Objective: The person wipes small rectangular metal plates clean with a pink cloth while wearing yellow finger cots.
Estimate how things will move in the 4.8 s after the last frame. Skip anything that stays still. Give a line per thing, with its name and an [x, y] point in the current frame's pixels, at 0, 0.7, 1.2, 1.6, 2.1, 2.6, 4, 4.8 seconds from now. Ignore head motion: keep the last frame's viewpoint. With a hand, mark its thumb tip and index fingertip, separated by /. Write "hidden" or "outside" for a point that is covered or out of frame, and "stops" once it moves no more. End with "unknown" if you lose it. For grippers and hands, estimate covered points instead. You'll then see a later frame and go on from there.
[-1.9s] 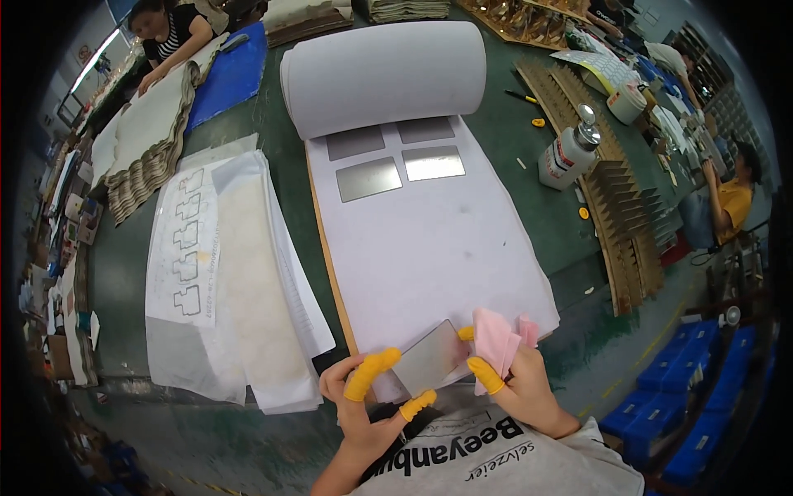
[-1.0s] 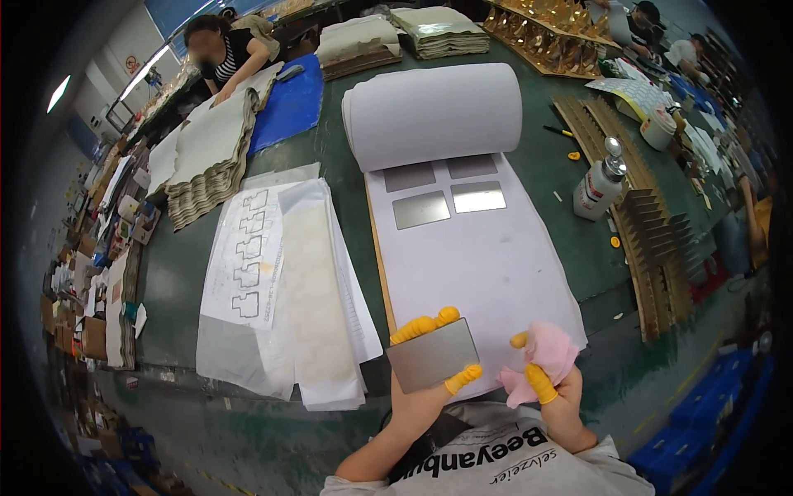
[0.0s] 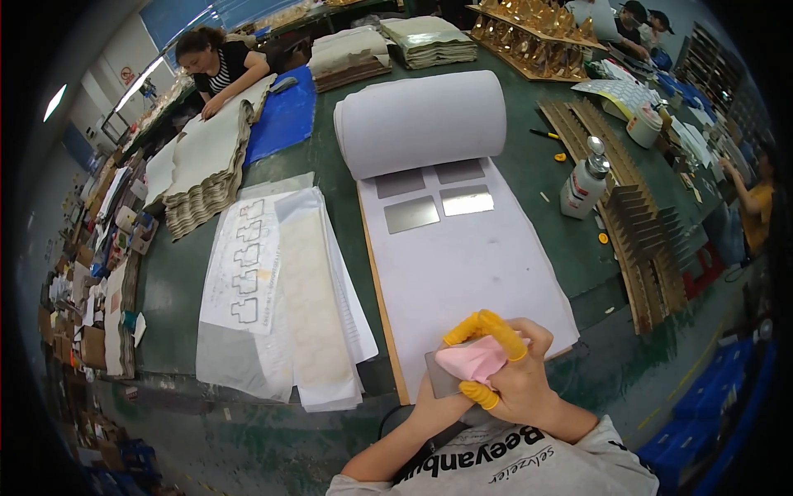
pink cloth: [472, 361] [470, 361] [520, 347] [536, 344] [518, 349] [522, 360] [472, 380] [518, 379]
small rectangular metal plate: [451, 371] [464, 381] [469, 372] [464, 363] [464, 373] [462, 364] [466, 372] [474, 377]
left hand: [492, 378]/[475, 334] [505, 377]/[495, 342] [504, 383]/[482, 322] [505, 378]/[477, 327] [505, 389]/[481, 340] [502, 379]/[475, 331] [500, 397]/[491, 346] [512, 397]/[489, 340]
right hand: [462, 385]/[479, 371] [463, 389]/[488, 374] [512, 368]/[520, 349] [545, 346]/[537, 320] [497, 362]/[514, 350] [505, 377]/[508, 361] [474, 401]/[497, 389] [512, 396]/[520, 381]

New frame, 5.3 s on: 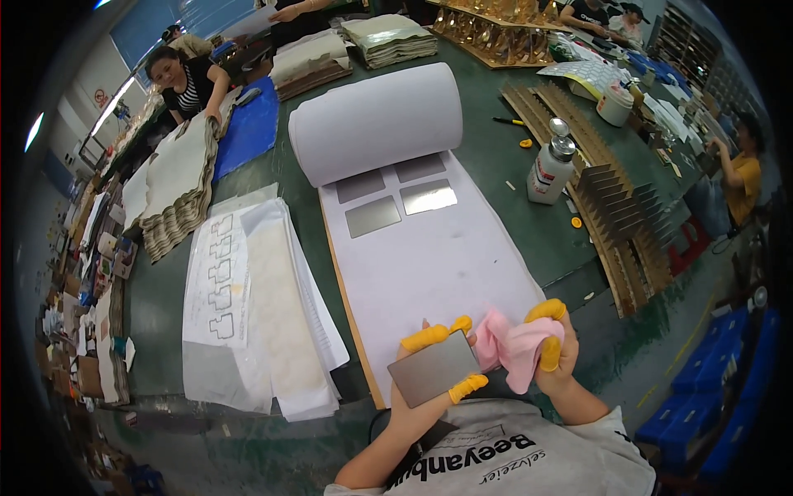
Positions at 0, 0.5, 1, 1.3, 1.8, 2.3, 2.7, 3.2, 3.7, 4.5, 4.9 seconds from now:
pink cloth: [515, 345] [446, 366] [493, 329] [504, 333] [509, 347] [550, 352] [573, 323] [567, 330] [589, 363] [619, 325] [616, 342]
small rectangular metal plate: [435, 368] [435, 382] [433, 368] [436, 365] [429, 364] [423, 357] [445, 353] [528, 375] [638, 362] [592, 366] [560, 335]
left hand: [480, 385]/[441, 332] [474, 378]/[446, 333] [483, 373]/[436, 313] [482, 374]/[436, 312] [484, 385]/[442, 326] [477, 375]/[417, 302] [490, 371]/[460, 313] [530, 404]/[528, 333] [543, 390]/[538, 325] [560, 392]/[567, 368] [539, 371]/[529, 323]
right hand: [537, 345]/[535, 313] [437, 403]/[427, 361] [470, 348]/[468, 332] [482, 347]/[479, 332] [484, 366]/[483, 351] [546, 365]/[552, 325] [550, 321]/[566, 309] [547, 358]/[544, 333] [647, 316]/[643, 320] [617, 325]/[598, 340] [616, 359]/[618, 327]

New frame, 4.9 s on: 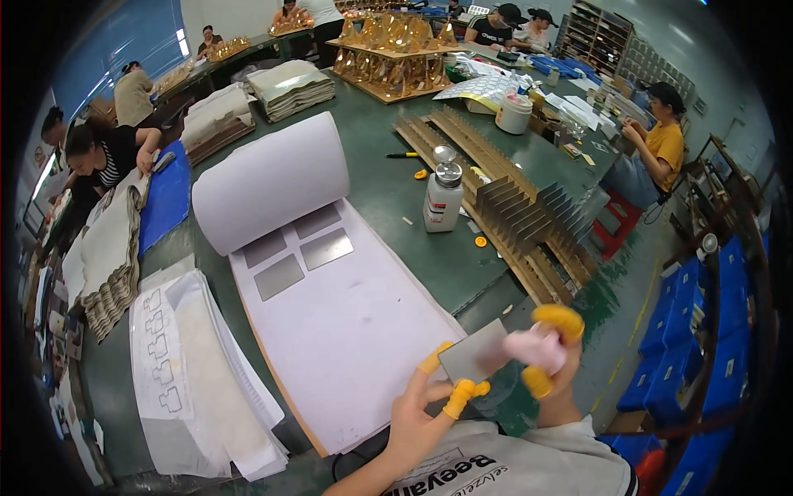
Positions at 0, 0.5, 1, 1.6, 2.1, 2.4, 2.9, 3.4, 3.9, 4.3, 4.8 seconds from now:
pink cloth: [535, 348] [470, 353] [536, 290] [589, 284] [605, 245] [600, 248] [586, 244] [593, 233] [511, 302] [460, 317] [456, 307]
small rectangular metal plate: [477, 355] [464, 367] [473, 358] [571, 308] [579, 249] [572, 258] hidden hidden hidden hidden hidden
small rectangular metal plate: [327, 249] [327, 249] [327, 249] [327, 249] [327, 249] [327, 249] [327, 249] [327, 249] [325, 250] [314, 264] [333, 288]
left hand: [465, 393]/[443, 351] [461, 401]/[439, 360] [457, 395]/[431, 354] [450, 392]/[475, 378] [398, 417]/[410, 395] [387, 400]/[396, 374] [327, 297]/[326, 268] [324, 278]/[316, 260] [322, 263]/[302, 236] [322, 275]/[303, 249] [315, 296]/[313, 290]
right hand: [539, 365]/[534, 333] [451, 373]/[448, 350] [523, 299]/[519, 285] [568, 295]/[570, 277] [589, 252]/[588, 238] [585, 258]/[584, 248] [593, 252]/[587, 247] [595, 244]/[593, 234] [484, 308]/[496, 290] [433, 333]/[439, 312] [432, 323]/[438, 296]

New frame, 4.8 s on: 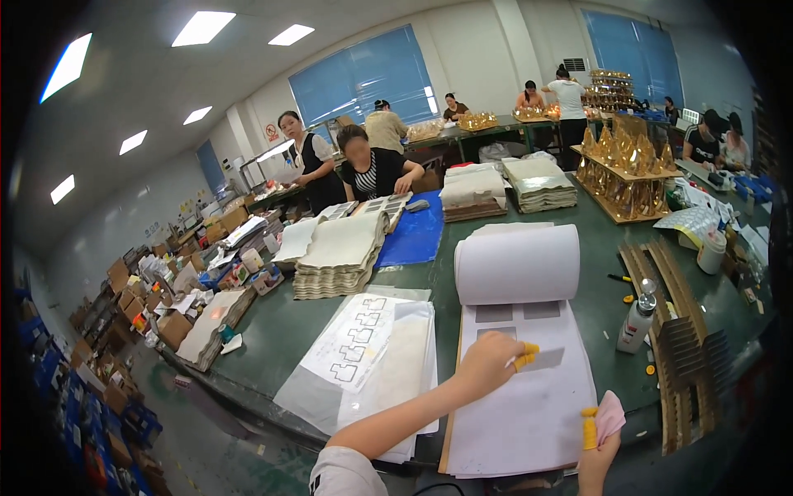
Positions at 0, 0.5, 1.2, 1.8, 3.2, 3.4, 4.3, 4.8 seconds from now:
pink cloth: [610, 417] [596, 433] [682, 452] [567, 456] [556, 445] [508, 453] [511, 456] [527, 458]
small rectangular metal plate: [540, 360] [544, 428] [708, 399] [517, 438] [490, 457] [483, 461] [490, 470] [490, 470]
left hand: [520, 362]/[521, 357] [520, 448]/[521, 448] [528, 467]/[545, 413] [497, 478]/[473, 419] [482, 481]/[466, 422] [481, 483]/[461, 431] outside/[452, 436] [480, 492]/[464, 436]
right hand: [586, 422]/[602, 403] [578, 432]/[590, 413] [704, 453]/[714, 438] [547, 454]/[552, 444] [534, 456]/[547, 445] [492, 469]/[512, 463] [507, 467]/[498, 451] [524, 467]/[515, 450]

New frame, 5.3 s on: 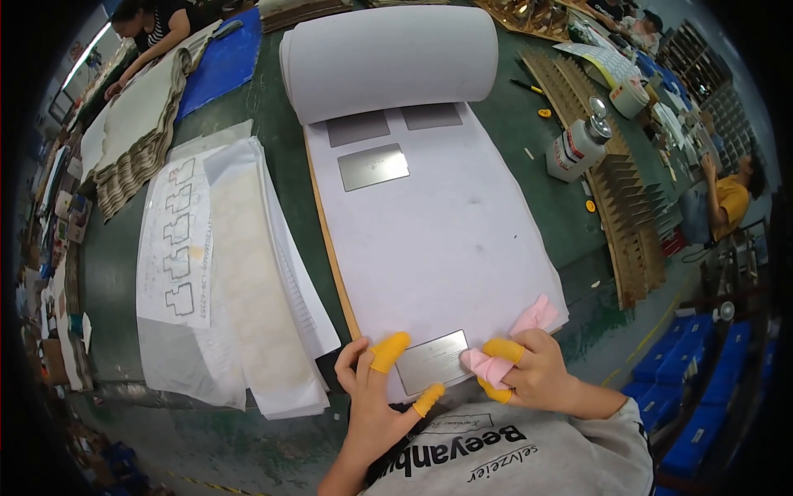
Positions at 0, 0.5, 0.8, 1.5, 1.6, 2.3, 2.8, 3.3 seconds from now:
pink cloth: [491, 365] [522, 378] [504, 359] [503, 352] [500, 346] [460, 342] [441, 344] [447, 340]
small rectangular metal plate: [434, 361] [436, 363] [439, 361] [385, 373] [383, 371] [412, 369] [424, 347] [424, 349]
left hand: [436, 387]/[402, 341] [437, 389]/[410, 346] [433, 390]/[399, 354] [431, 393]/[368, 347] [430, 390]/[366, 344] [438, 394]/[382, 343] [431, 391]/[370, 351] [438, 395]/[370, 353]
right hand: [486, 374]/[483, 364] [503, 388]/[501, 373] [479, 379]/[484, 347] [468, 379]/[468, 356] [466, 370]/[467, 342] [444, 361]/[433, 331] [436, 363]/[448, 347] [446, 369]/[439, 348]

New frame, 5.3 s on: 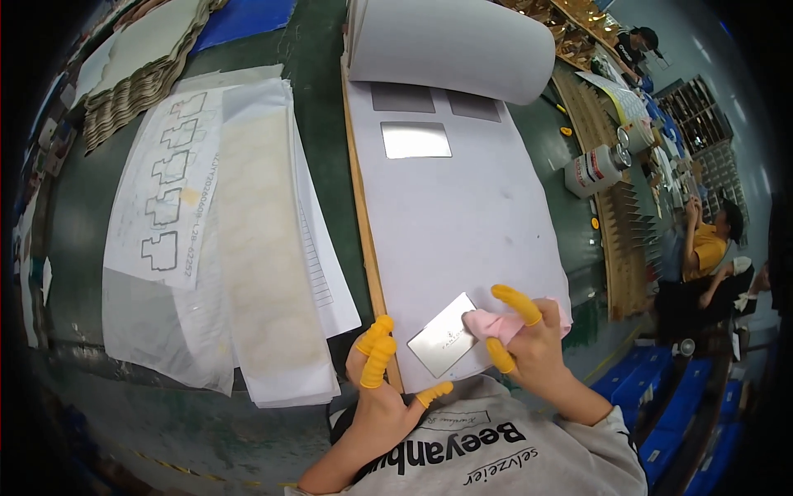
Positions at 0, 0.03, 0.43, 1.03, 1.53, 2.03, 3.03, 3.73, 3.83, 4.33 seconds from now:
pink cloth: [496, 325] [494, 326] [468, 325] [501, 324] [508, 344] [640, 206] [577, 283] [494, 350] [465, 358] [452, 354]
small rectangular metal plate: [445, 335] [445, 335] [445, 335] [445, 334] [447, 333] [445, 336] [462, 370] [455, 352] stops
left hand: [442, 386]/[392, 333] [443, 386]/[394, 333] [440, 386]/[382, 332] [451, 384]/[399, 330] [439, 377]/[400, 333] [426, 374]/[378, 330] [442, 385]/[406, 338] [447, 386]/[412, 335] [449, 387]/[406, 333] [441, 386]/[393, 332]
right hand: [484, 346]/[482, 330] [484, 344]/[481, 326] [457, 345]/[467, 339] [489, 339]/[500, 334] [496, 360]/[498, 343] [627, 221]/[636, 205] [558, 297]/[569, 273] [481, 366]/[493, 344] [460, 381]/[476, 364] [458, 370]/[460, 356]

